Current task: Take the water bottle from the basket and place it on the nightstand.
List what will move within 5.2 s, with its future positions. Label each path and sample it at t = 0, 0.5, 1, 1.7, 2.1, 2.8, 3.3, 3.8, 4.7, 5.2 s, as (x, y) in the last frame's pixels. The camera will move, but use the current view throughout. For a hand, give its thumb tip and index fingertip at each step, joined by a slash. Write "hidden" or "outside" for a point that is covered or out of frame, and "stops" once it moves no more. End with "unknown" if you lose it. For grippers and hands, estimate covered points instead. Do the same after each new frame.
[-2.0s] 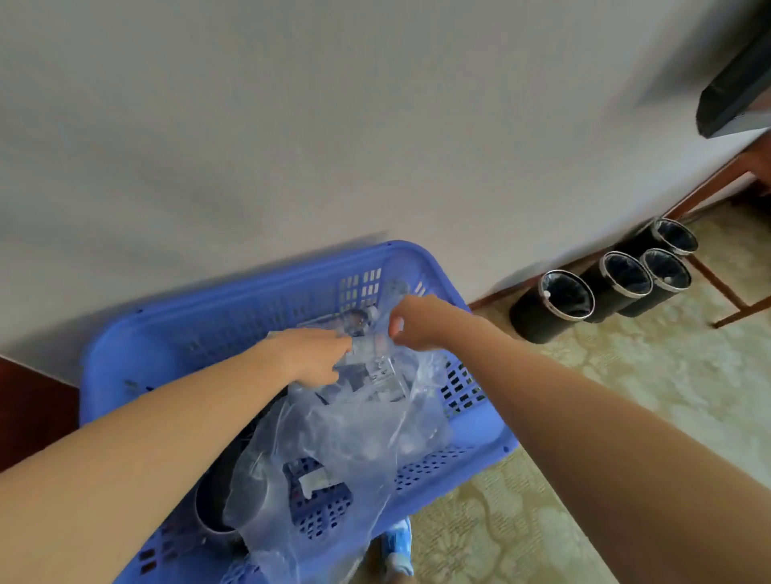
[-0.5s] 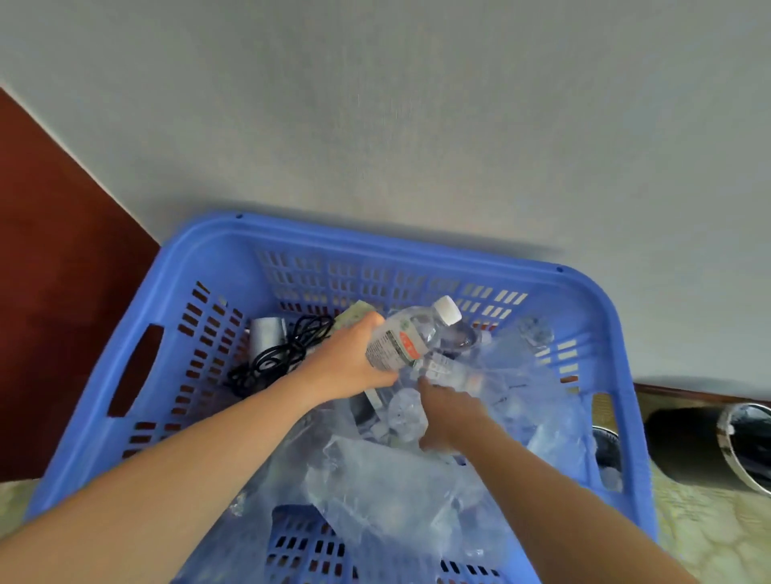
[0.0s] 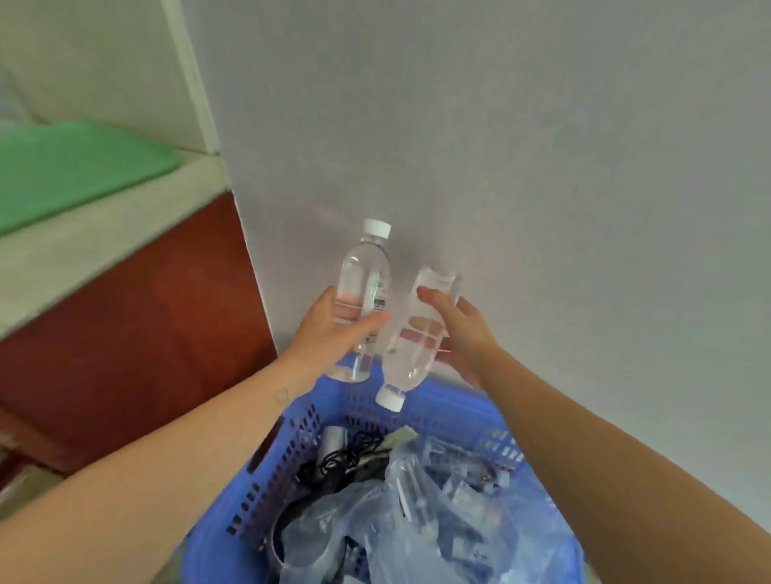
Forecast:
clear water bottle with white cap: (359, 303) outside outside outside outside outside outside outside (428, 451) (442, 499)
clear water bottle with white cap: (418, 337) outside outside outside outside outside outside hidden hidden hidden
translucent plastic bag: (416, 530) (416, 530) (416, 530) (416, 530) (416, 530) (416, 530) (416, 530) (416, 530) (431, 565) (454, 582)
left hand: (384, 315)/(366, 302) outside outside outside outside outside outside outside (445, 475)/(429, 453) (464, 524)/(434, 471)
right hand: (411, 294)/(418, 298) outside outside outside outside outside outside outside (459, 522)/(453, 519) (437, 581)/(446, 570)

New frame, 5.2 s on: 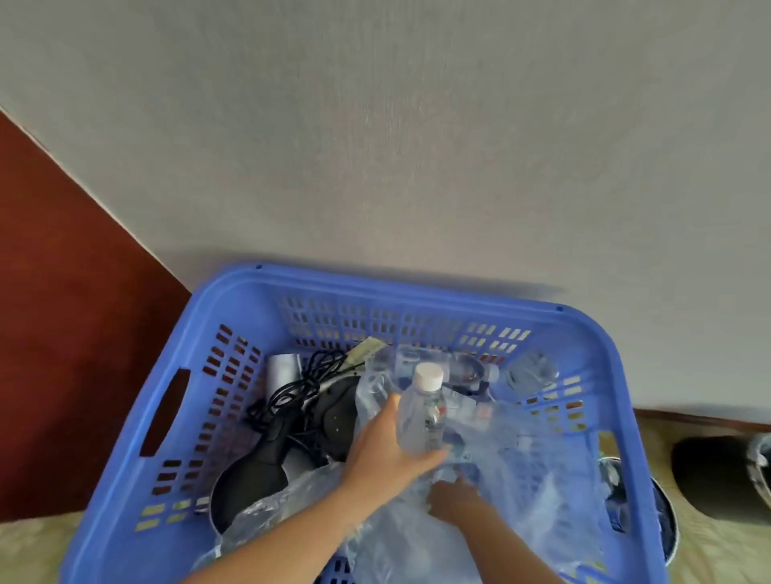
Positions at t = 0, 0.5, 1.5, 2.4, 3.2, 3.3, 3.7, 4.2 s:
clear water bottle with white cap: (420, 421) (382, 422) hidden hidden hidden hidden hidden hidden
translucent plastic bag: (446, 512) (470, 506) (470, 506) hidden hidden hidden hidden hidden
left hand: (451, 451)/(407, 388) (423, 445)/(388, 381) unknown
right hand: (425, 497)/(434, 478) (387, 495)/(405, 480) unknown

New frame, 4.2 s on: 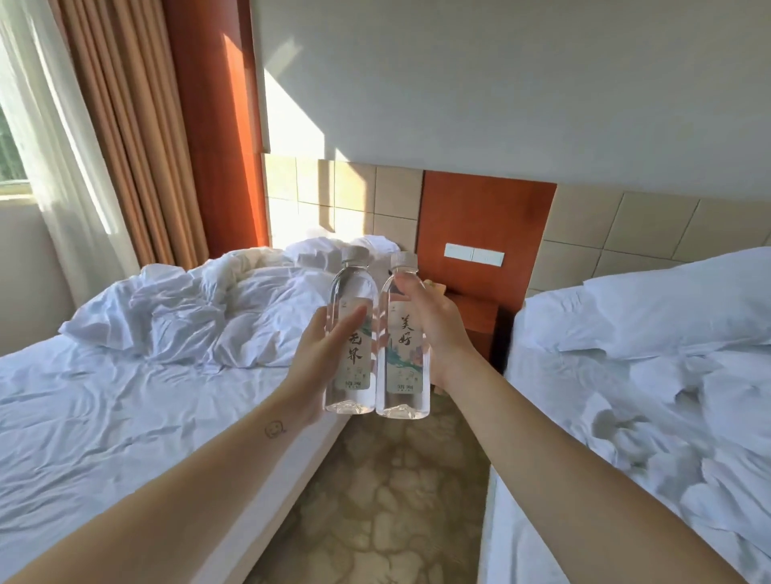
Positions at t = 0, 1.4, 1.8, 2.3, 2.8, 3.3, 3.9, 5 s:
clear water bottle with white cap: (352, 334) (443, 229) (456, 255) (456, 280) (458, 284) (458, 284) (460, 265) hidden
clear water bottle with white cap: (404, 338) (451, 221) (465, 250) (465, 274) (466, 277) (466, 277) (467, 266) hidden
left hand: (365, 310)/(359, 307) (447, 226)/(447, 227) (460, 255)/(458, 252) (459, 281)/(456, 275) (459, 285)/(455, 281) (459, 285)/(455, 281) (459, 261)/(457, 260) (577, 258)/(611, 257)
right hand: (393, 276)/(385, 285) (452, 220)/(455, 219) (464, 252)/(468, 249) (464, 277)/(467, 273) (466, 278)/(469, 275) (467, 278)/(471, 276) (480, 255)/(483, 256) (573, 272)/(576, 274)

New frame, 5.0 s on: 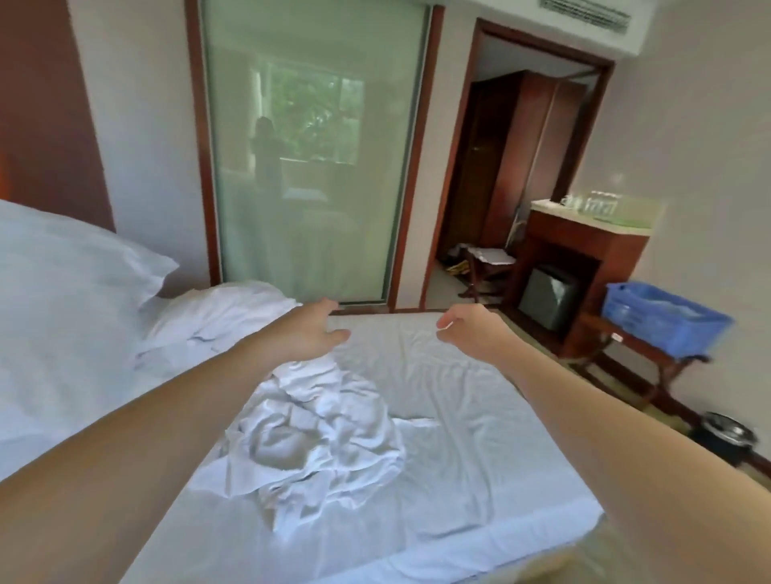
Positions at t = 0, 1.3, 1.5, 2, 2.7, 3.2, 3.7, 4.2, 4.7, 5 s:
clear water bottle with white cap: hidden hidden hidden hidden hidden hidden hidden hidden (685, 302) (712, 268)
clear water bottle with white cap: hidden hidden hidden hidden hidden hidden hidden hidden (696, 300) (734, 274)
left hand: (350, 331)/(335, 303) (758, 321)/(751, 297) (755, 306)/(744, 287) (697, 277)/(686, 264) (673, 271)/(669, 265) (671, 292)/(675, 293) (675, 316)/(680, 319) (673, 329)/(681, 330) (678, 299)/(686, 298) (716, 269)/(713, 273)
right hand: (436, 333)/(437, 333) outside outside (732, 280)/(735, 274) (704, 271)/(704, 271) (686, 293)/(685, 296) (692, 323)/(691, 326) (675, 337)/(675, 340) (694, 301)/(698, 299) (732, 276)/(737, 268)

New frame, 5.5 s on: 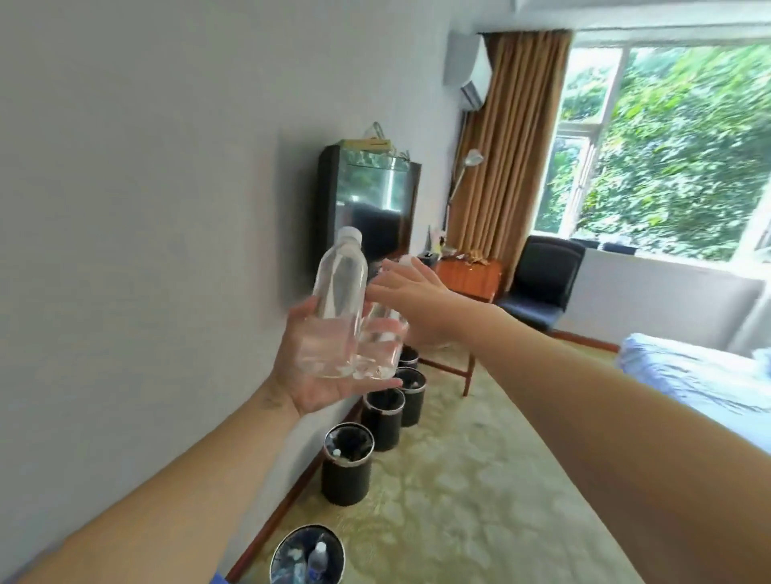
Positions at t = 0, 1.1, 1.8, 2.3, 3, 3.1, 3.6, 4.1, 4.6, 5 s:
clear water bottle with white cap: (335, 306) outside outside outside outside outside outside outside outside outside
clear water bottle with white cap: (383, 331) outside outside outside outside outside outside outside outside outside
left hand: (330, 297)/(388, 312) outside outside outside outside outside outside outside outside outside
right hand: (380, 329)/(352, 294) outside outside outside outside outside outside outside outside outside

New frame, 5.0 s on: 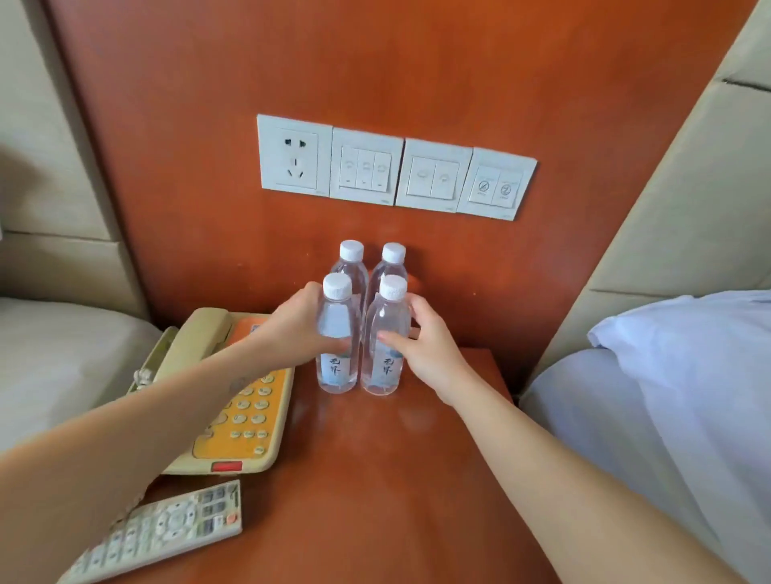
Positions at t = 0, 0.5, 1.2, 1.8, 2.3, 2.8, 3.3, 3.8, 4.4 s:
clear water bottle with white cap: (337, 336) (332, 329) (346, 321) (346, 322) (347, 322) (346, 321) (344, 320) (344, 321) (337, 319)
clear water bottle with white cap: (385, 337) (381, 330) (389, 326) (387, 324) (437, 317) (423, 301) stops
left hand: (355, 346)/(334, 304) (340, 360)/(325, 315) (358, 355)/(323, 326) (360, 362)/(320, 311) (353, 366)/(334, 318) (357, 362)/(326, 317) (358, 361)/(342, 332) (361, 361)/(340, 333) (358, 357)/(336, 337)
right hand: (380, 330)/(390, 296) (359, 374)/(387, 335) (371, 366)/(397, 330) (368, 348)/(402, 312) (406, 340)/(434, 320) (384, 337)/(429, 305) (403, 341)/(431, 308) (389, 338)/(434, 307) (396, 340)/(442, 310)

